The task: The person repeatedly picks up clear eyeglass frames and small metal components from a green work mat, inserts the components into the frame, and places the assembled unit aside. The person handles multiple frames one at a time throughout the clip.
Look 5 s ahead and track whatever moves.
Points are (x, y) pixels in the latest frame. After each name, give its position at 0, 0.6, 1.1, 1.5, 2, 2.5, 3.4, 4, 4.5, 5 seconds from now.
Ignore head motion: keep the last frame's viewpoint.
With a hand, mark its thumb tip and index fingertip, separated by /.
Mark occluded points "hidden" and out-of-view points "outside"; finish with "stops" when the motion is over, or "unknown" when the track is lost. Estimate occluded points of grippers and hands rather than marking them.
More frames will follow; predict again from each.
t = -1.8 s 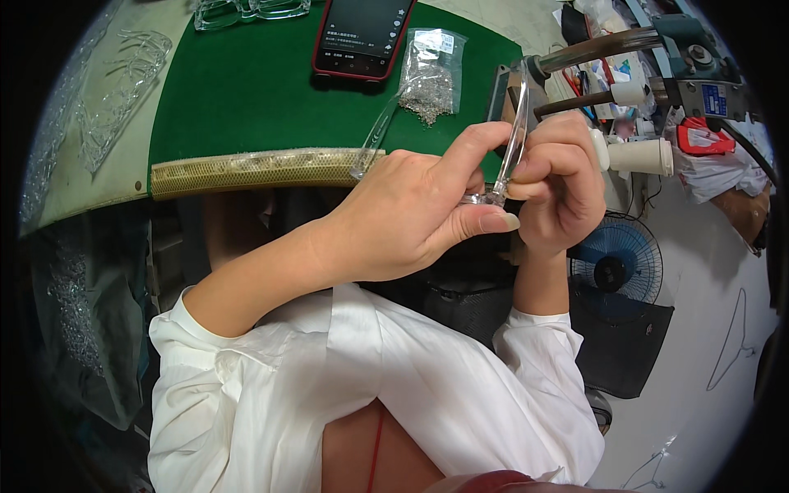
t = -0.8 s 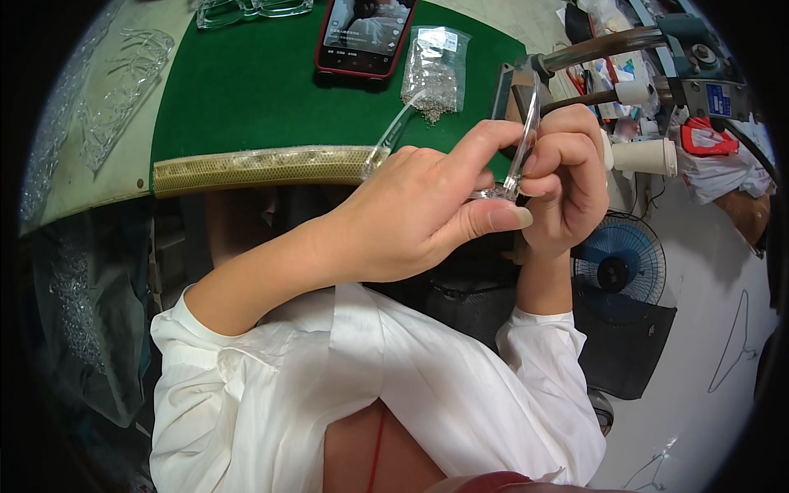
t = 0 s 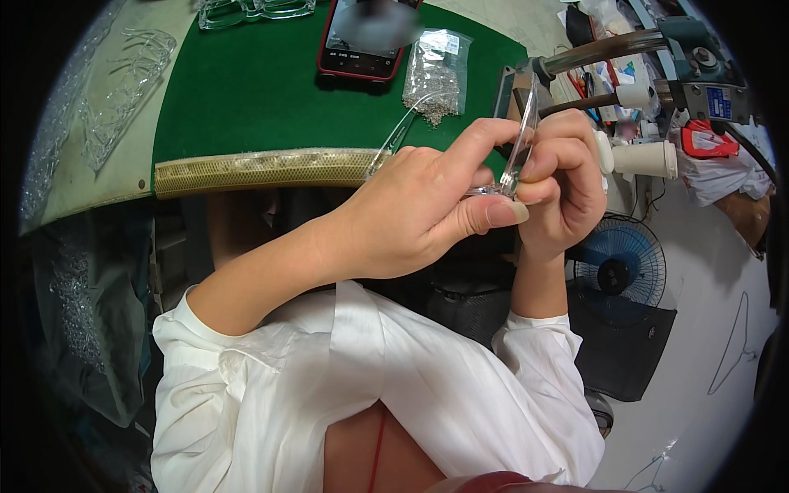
clear eyeglass frame: (501, 187) (513, 175) (555, 140) (607, 125) (612, 115) (609, 110) (94, 165) (103, 158) (108, 132) (103, 107)
black hand-press lever: (755, 155) (755, 155) (755, 155) (755, 155) (755, 155) (757, 172) hidden hidden hidden hidden
left hand: (524, 218)/(508, 134) (538, 202)/(520, 114) (554, 162)/(554, 109) (584, 137)/(563, 126) (603, 123)/(582, 115) (599, 121)/(580, 111) (72, 185)/(88, 157) (78, 167)/(98, 141) (81, 145)/(103, 121) (85, 113)/(107, 92)
right hand: (515, 193)/(523, 161) (528, 165)/(536, 148) (586, 152)/(562, 123) (640, 124)/(621, 108) (740, 170)/(739, 152) unknown

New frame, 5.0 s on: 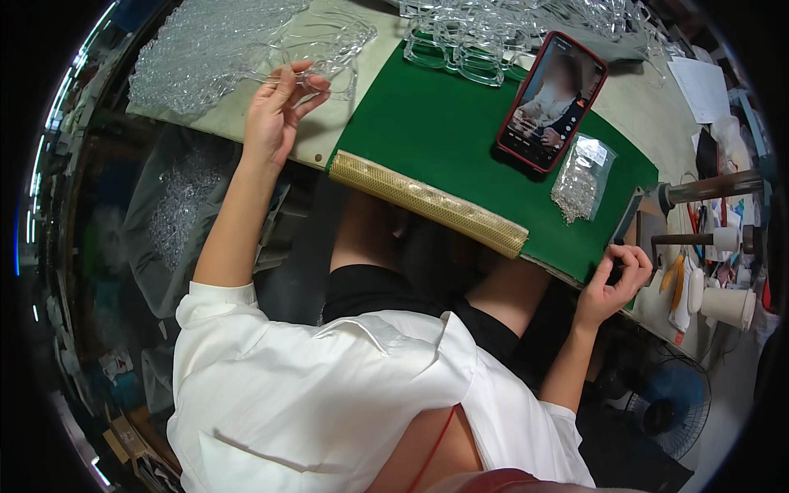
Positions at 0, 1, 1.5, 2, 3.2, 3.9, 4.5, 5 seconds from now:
clear eyeglass frame: (302, 76) (320, 66) hidden hidden hidden hidden hidden hidden
clear eyeglass frame: (436, 54) (436, 54) (463, 56) (387, 56) (451, 194) (566, 288) (572, 287) (551, 247)
stack of clear eyeglass frames: (328, 42) (340, 48) (330, 64) stops
left hand: (285, 71)/(309, 66) (340, 57)/(332, 29) (459, 66)/(457, 44) (441, 17)/(436, 36) (479, 224)/(490, 144) (562, 314)/(602, 247) (568, 315)/(605, 254) (561, 283)/(594, 199)
right hand: (611, 255)/(613, 250) (607, 255)/(611, 248) (602, 253)/(606, 242) (551, 265)/(570, 227) (568, 232)/(576, 231) (618, 287)/(623, 276) (593, 291)/(610, 279) (589, 240)/(591, 237)

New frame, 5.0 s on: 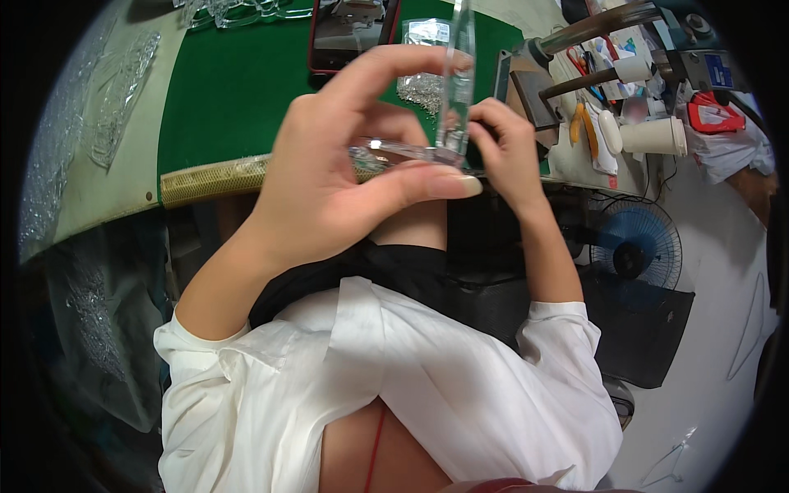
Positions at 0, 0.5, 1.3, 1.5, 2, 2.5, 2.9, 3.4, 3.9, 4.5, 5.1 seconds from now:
clear eyeglass frame: (409, 152) (439, 168) (478, 179) (478, 177) (483, 175) (538, 122) (606, 78) (622, 75) (625, 74) (174, 201) (201, 158)
left hand: (444, 187)/(441, 70) (467, 199)/(471, 91) (491, 211)/(503, 125) (492, 208)/(502, 124) (496, 203)/(506, 114) (533, 137)/(543, 87) (580, 102)/(586, 92) (599, 90)/(599, 86) (598, 90)/(597, 83) (116, 121)/(79, 86) (171, 148)/(220, 45)
right hand: (466, 124)/(466, 120) (456, 127)/(463, 125) (511, 172)/(522, 152) (512, 175)/(522, 152) (521, 165)/(530, 150) (568, 129)/(566, 95) (647, 99)/(625, 84) unknown

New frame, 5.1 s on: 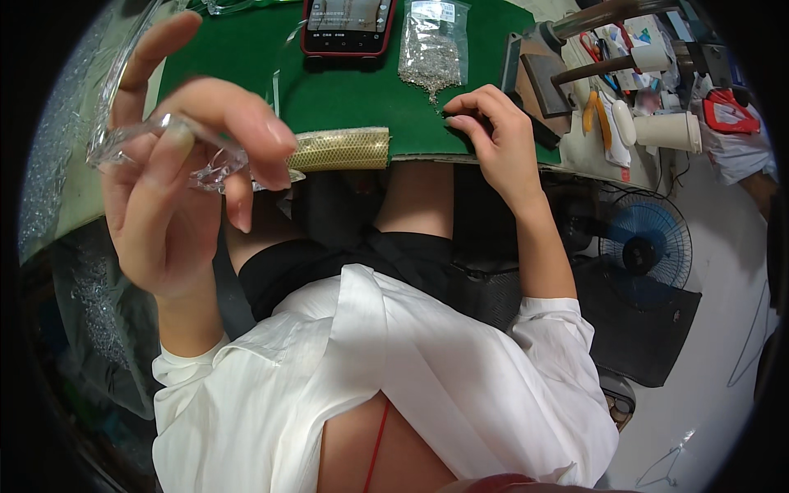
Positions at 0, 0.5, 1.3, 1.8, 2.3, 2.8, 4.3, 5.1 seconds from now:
clear eyeglass frame: (185, 150) (213, 143) (513, 191) (511, 186) (511, 185) (512, 183) (628, 85) (636, 76)
left hand: (140, 148)/(198, 33) (123, 185)/(218, 34) (536, 227)/(522, 115) (534, 225)/(516, 108) (528, 212)/(517, 108) (536, 216)/(520, 125) (609, 99)/(588, 87) (626, 86)/(605, 80)
right hand: (456, 118)/(457, 109) (447, 116)/(456, 113) (526, 174)/(546, 152) (523, 171)/(542, 148) (524, 174)/(541, 144) (519, 171)/(544, 144) (658, 82)/(647, 75) unknown

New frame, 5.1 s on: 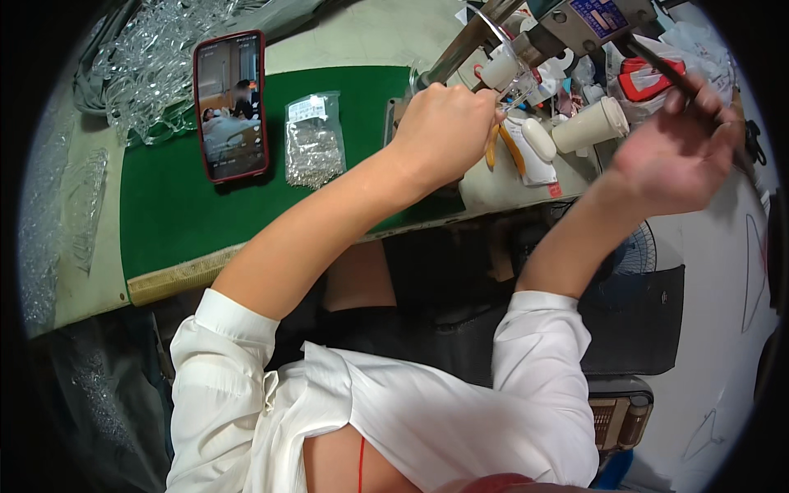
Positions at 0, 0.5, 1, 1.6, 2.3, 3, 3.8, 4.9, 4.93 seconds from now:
clear eyeglass frame: (508, 91) (113, 292) (91, 244) (94, 225) hidden hidden hidden hidden hidden
clear eyeglass frame: hidden hidden hidden hidden (184, 116) (184, 116) (184, 116) (139, 254) (149, 268)
stack of clear eyeglass frames: (84, 210) (84, 210) (84, 210) (85, 191) (95, 201) hidden hidden hidden hidden
left hand: (499, 107)/(477, 111) (110, 297)/(126, 278) (92, 244)/(111, 232) (106, 227)/(97, 214) (100, 210)/(89, 180) unknown
right hand: (724, 131)/(715, 101) (436, 166)/(450, 147) (396, 167)/(396, 161) (391, 172)/(389, 166) (382, 178)/(382, 172) (382, 178)/(379, 172) (374, 177)/(369, 170) (361, 199)/(358, 194) (361, 198)/(358, 194)

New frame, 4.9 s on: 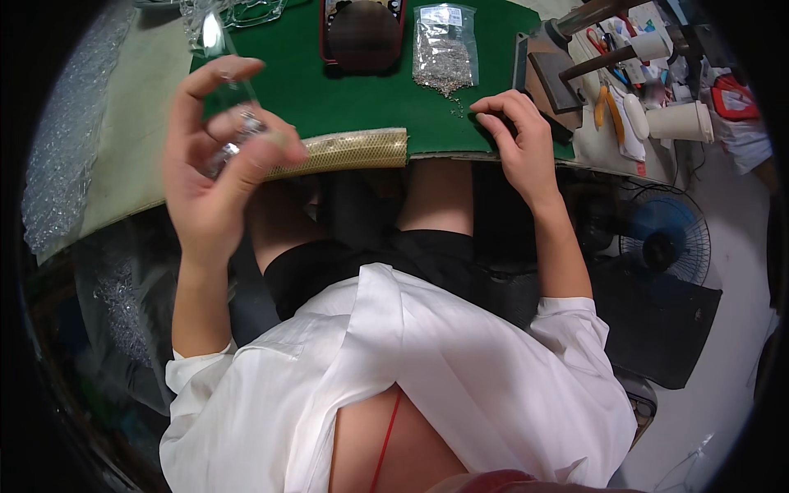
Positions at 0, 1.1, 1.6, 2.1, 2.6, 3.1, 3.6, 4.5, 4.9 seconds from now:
clear eyeglass frame: (239, 133) (314, 153) (308, 147) (479, 168) (496, 163) (494, 161) (499, 157) (498, 150) (567, 92)
left hand: (269, 141)/(256, 62) (354, 163)/(334, 81) (347, 158)/(328, 77) (482, 198)/(497, 92) (500, 191)/(520, 95) (498, 192)/(518, 94) (506, 189)/(523, 95) (501, 183)/(520, 87) (559, 112)/(572, 43)
right hand: (484, 117)/(482, 113) (469, 117)/(474, 112) (463, 117)/(468, 110) (540, 141)/(545, 132) (521, 150)/(537, 131) (525, 147)/(535, 127) (531, 147)/(542, 131) (524, 145)/(540, 123) (608, 103)/(579, 65)

